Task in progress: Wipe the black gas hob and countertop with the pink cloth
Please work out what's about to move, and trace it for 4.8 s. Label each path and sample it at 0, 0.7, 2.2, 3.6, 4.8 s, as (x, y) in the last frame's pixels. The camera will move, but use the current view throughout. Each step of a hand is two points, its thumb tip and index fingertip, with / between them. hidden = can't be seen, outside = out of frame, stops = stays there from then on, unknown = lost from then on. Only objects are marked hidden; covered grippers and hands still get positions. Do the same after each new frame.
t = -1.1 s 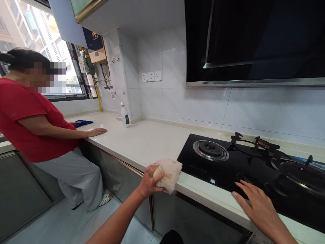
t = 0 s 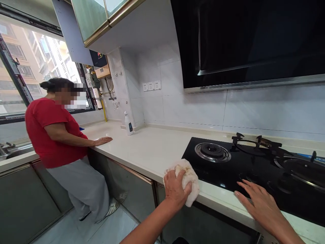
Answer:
pale pink cloth: (184, 181) (201, 178) (214, 184) (219, 190) (269, 217)
left hand: (188, 183)/(184, 171) (210, 184)/(206, 169) (221, 195)/(214, 175) (185, 169)/(184, 163) (180, 167)/(183, 162)
right hand: (237, 193)/(237, 184) (237, 194)/(237, 185) (238, 192)/(236, 184) (240, 192)/(239, 178) (279, 216)/(274, 200)

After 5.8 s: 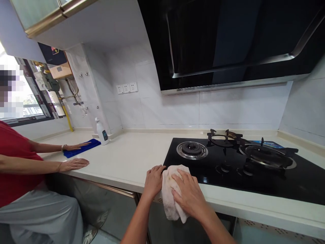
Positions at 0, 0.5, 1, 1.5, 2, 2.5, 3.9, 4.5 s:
pale pink cloth: (175, 191) (205, 201) (272, 212) (231, 189) (204, 189) (200, 177) (170, 162) (174, 171)
left hand: (163, 173)/(166, 167) (163, 172)/(166, 167) (164, 171)/(166, 167) (163, 172)/(166, 167) (164, 172)/(166, 167) (164, 173)/(167, 168) (165, 170)/(161, 161) (163, 168)/(161, 160)
right hand: (176, 190)/(172, 177) (215, 206)/(207, 189) (281, 207)/(275, 195) (229, 177)/(228, 170) (206, 181)/(200, 171) (196, 168)/(195, 162) (166, 157)/(167, 152) (176, 164)/(174, 159)

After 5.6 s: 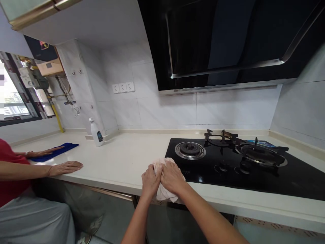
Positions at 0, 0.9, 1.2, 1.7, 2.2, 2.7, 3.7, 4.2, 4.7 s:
pale pink cloth: (165, 180) (205, 189) (205, 189) (203, 187) (203, 188) (201, 191) (167, 191) hidden hidden
right hand: (161, 172)/(161, 165) (212, 186)/(208, 174) (212, 187)/(208, 175) (212, 186)/(207, 174) (208, 186)/(205, 175) (208, 201)/(202, 181) (172, 205)/(166, 187) unknown

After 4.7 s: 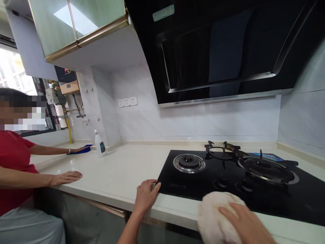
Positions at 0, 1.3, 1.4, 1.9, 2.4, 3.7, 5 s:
pale pink cloth: hidden (179, 202) (180, 200) (207, 217) (158, 208) (194, 218) (208, 225)
left hand: (158, 184)/(159, 183) (176, 194)/(175, 180) (187, 202)/(182, 182) outside/(210, 207) (157, 228)/(155, 203) outside/(191, 212) outside/(205, 209)

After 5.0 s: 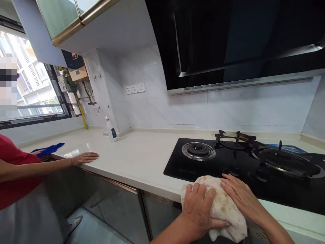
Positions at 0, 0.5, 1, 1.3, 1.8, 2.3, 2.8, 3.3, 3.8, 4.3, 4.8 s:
pale pink cloth: (216, 207) (157, 186) (137, 180) (122, 175) (144, 181) (169, 193) (130, 174) (152, 158) (160, 161) (151, 177) (173, 160)
left hand: (233, 232)/(214, 193) (160, 198)/(154, 176) (136, 180)/(133, 170) (122, 172)/(119, 166) (149, 179)/(135, 174) (169, 188)/(154, 182) (132, 171)/(125, 165) (159, 154)/(152, 151) (165, 159)/(164, 155) (155, 170)/(155, 165) (177, 157)/(176, 150)
right hand: (223, 187)/(218, 182) (224, 188)/(218, 182) (222, 186)/(217, 182) (220, 186)/(215, 181) (219, 188)/(215, 181) (221, 191)/(217, 183) (220, 196)/(217, 184) (217, 192)/(216, 182) stops

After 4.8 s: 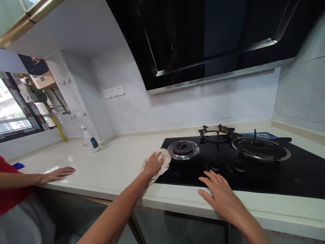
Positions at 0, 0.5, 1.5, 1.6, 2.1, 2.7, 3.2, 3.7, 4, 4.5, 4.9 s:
pale pink cloth: (158, 165) (164, 158) (163, 167) (150, 167) (101, 185) (198, 207) (157, 200) (139, 198) (197, 205) (204, 210) (182, 204)
left hand: (162, 160)/(161, 153) (167, 156)/(168, 152) (169, 164)/(167, 159) (154, 163)/(153, 158) (106, 178)/(104, 176) (209, 219)/(201, 198) (157, 204)/(158, 188) (141, 197)/(140, 186) (207, 215)/(200, 194) (191, 207)/(190, 187) (162, 175)/(164, 171)
right hand: (200, 191)/(199, 180) (200, 189)/(199, 180) (208, 179)/(210, 168) (208, 180)/(210, 169) (206, 183)/(208, 172) (209, 181)/(206, 174) (209, 180)/(206, 175) (207, 180)/(204, 174) (210, 179)/(205, 173) (201, 213)/(200, 187) (168, 209)/(169, 192)

